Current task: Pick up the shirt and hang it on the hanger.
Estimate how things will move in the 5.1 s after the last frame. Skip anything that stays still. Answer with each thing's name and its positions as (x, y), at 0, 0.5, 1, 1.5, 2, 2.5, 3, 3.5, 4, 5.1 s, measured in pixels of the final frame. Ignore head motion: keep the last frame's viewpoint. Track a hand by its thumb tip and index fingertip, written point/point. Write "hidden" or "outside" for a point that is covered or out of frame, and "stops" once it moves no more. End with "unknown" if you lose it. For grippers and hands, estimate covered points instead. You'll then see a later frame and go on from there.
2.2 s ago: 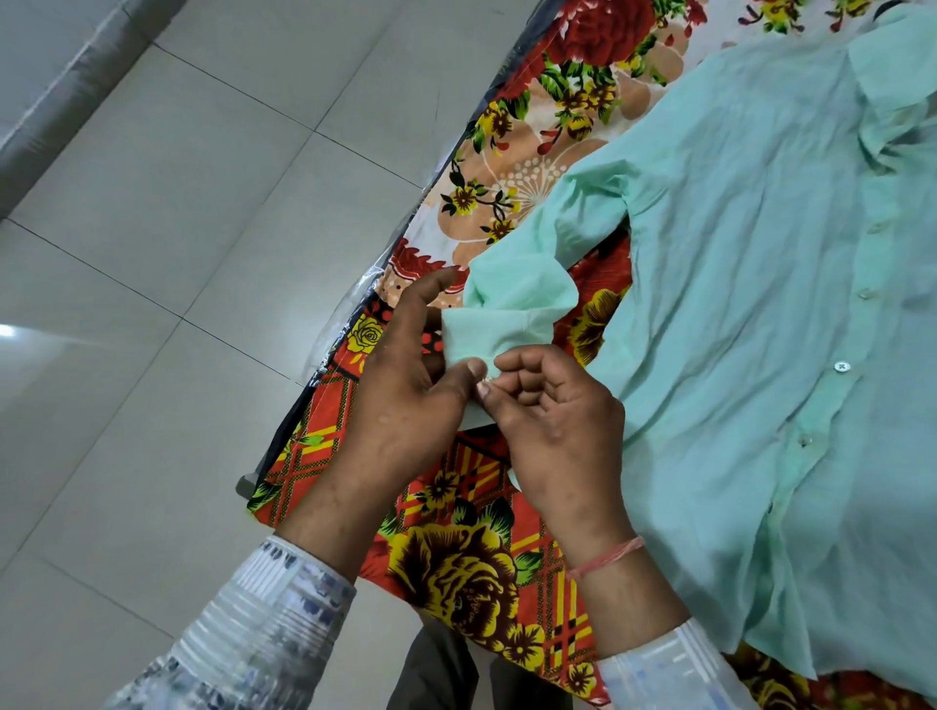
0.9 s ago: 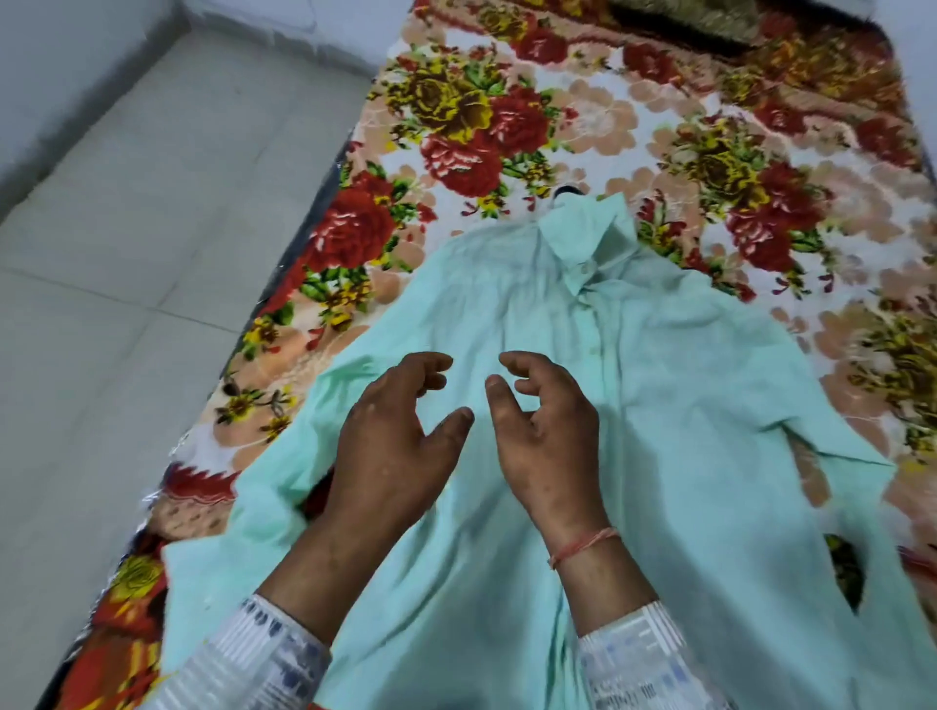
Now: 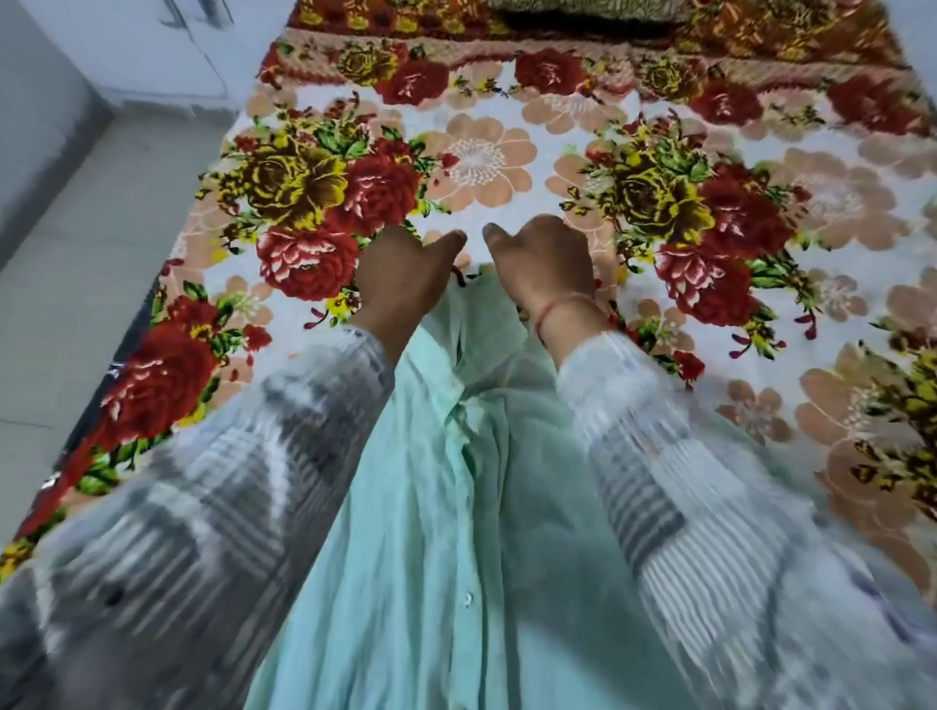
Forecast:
mint green button-up shirt: (471, 520) (466, 528) (475, 534) (473, 541) (466, 517) (457, 486) hidden hidden hidden hidden
black plastic hanger: (463, 277) (449, 325) (463, 339) (464, 339) (456, 301) (480, 137) hidden hidden hidden hidden
left hand: (463, 236)/(433, 274) (427, 315)/(403, 325) (413, 306)/(418, 321) (423, 279)/(400, 275) (439, 228)/(450, 232) outside unknown
right hand: (485, 226)/(514, 253) (501, 289)/(498, 296) (520, 317)/(516, 315) (560, 301)/(550, 276) (524, 281)/(530, 274) (654, 3)/(586, 67) unknown

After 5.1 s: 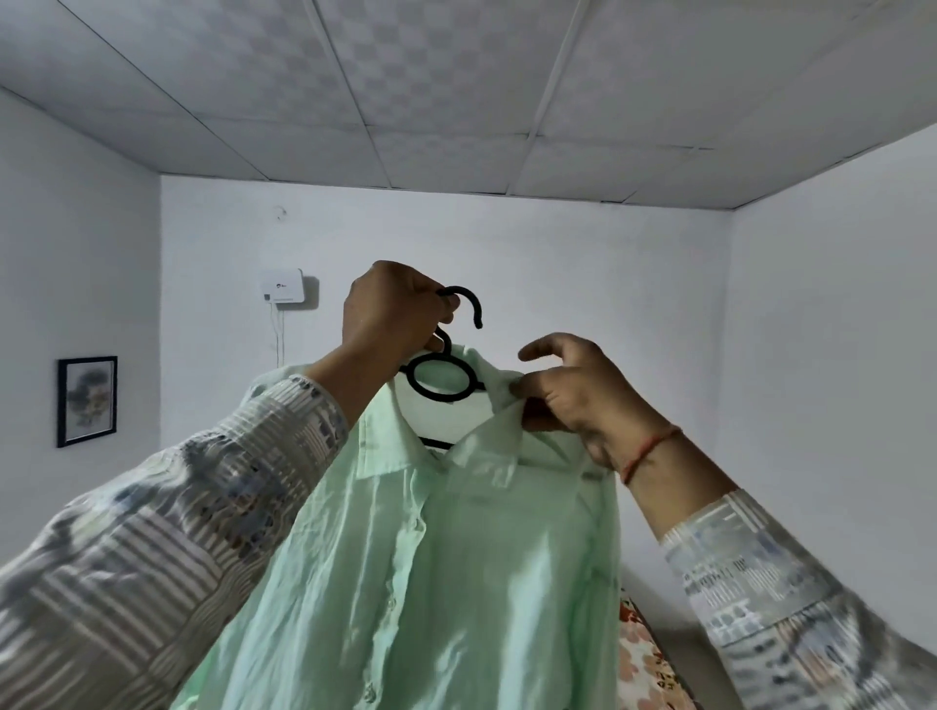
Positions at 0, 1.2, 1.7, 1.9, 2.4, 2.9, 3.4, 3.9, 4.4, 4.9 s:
mint green button-up shirt: (432, 564) (465, 576) (490, 593) (500, 585) (511, 597) (517, 601) (506, 578) (506, 584) (536, 585) (580, 623)
black plastic hanger: (441, 370) (477, 364) (504, 375) (508, 372) (518, 391) (516, 396) (526, 380) (519, 371) (564, 351) (589, 371)
left hand: (452, 303)/(453, 310) (474, 287)/(473, 300) (507, 293)/(503, 307) (509, 292)/(502, 304) (525, 314)/(522, 318) (518, 319)/(503, 332) (459, 347)/(418, 384) (431, 387)/(417, 373) (414, 371)/(424, 354) (458, 412)/(462, 397)
right hand: (515, 380)/(523, 358) (546, 470)/(530, 445) (593, 418)/(561, 419) (640, 400)/(623, 403) (582, 359)/(590, 394) (526, 305)/(528, 319) (538, 298)/(541, 318) (524, 282)/(528, 304) (570, 261)/(569, 279) (591, 283)/(592, 295)

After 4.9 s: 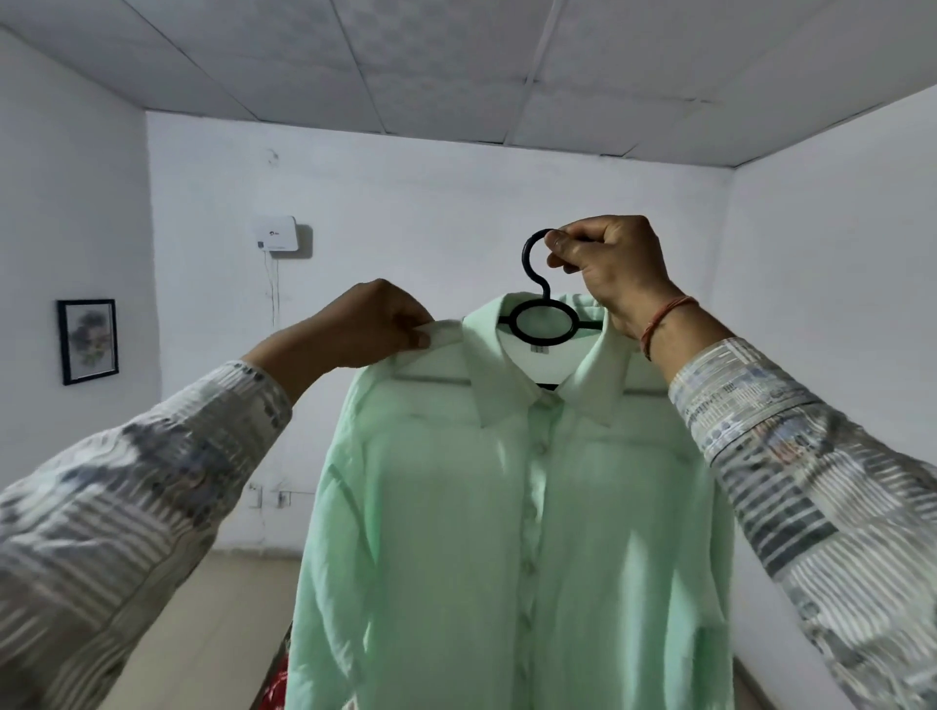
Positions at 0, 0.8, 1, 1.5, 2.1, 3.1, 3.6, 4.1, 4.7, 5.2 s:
mint green button-up shirt: (520, 520) (502, 546) (482, 557) (454, 575) (381, 677) hidden hidden hidden hidden hidden
black plastic hanger: (543, 316) (516, 353) (493, 353) (479, 340) (450, 367) hidden hidden hidden hidden hidden
left hand: (428, 350)/(432, 337) (505, 290)/(508, 299) (485, 289)/(487, 299) (471, 268)/(474, 279) (446, 276)/(445, 290) unknown
right hand: (548, 237)/(549, 248) (531, 270)/(527, 278) (578, 352)/(560, 343) (593, 401)/(591, 383) (534, 409)/(517, 359) unknown

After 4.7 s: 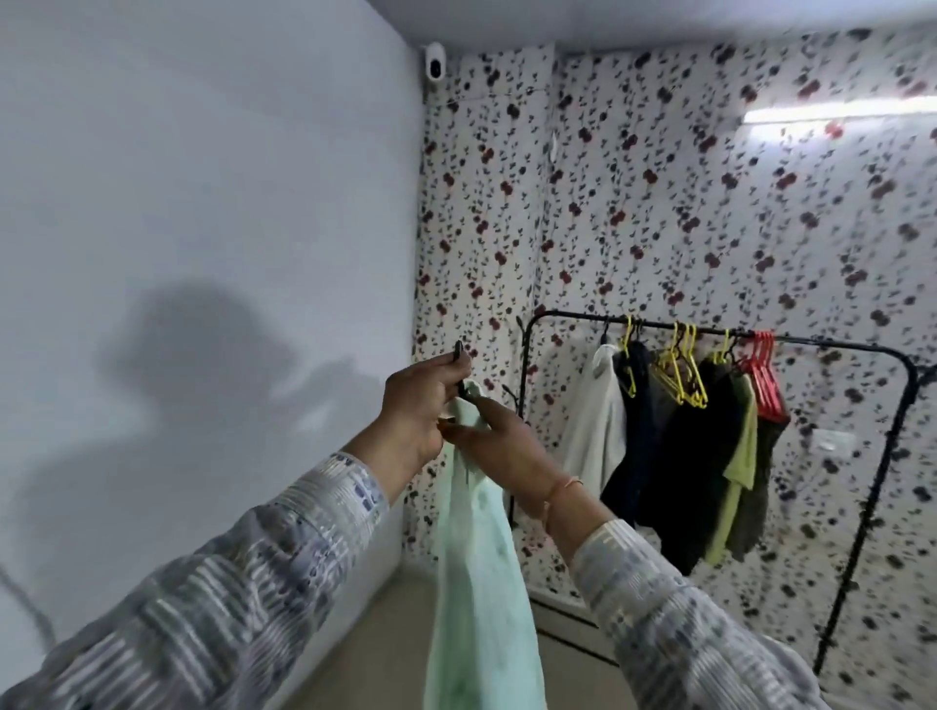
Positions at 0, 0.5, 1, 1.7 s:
mint green button-up shirt: (480, 571) (496, 436) (519, 378) (560, 370)
black plastic hanger: (461, 381) (516, 340) (541, 311) (570, 308)
left hand: (474, 368)/(471, 358) (528, 327)/(526, 323) (545, 307)/(545, 303) (555, 319)/(556, 315)
right hand: (433, 424)/(444, 397) (500, 360)/(508, 352) (530, 330)/(532, 327) (564, 323)/(565, 323)

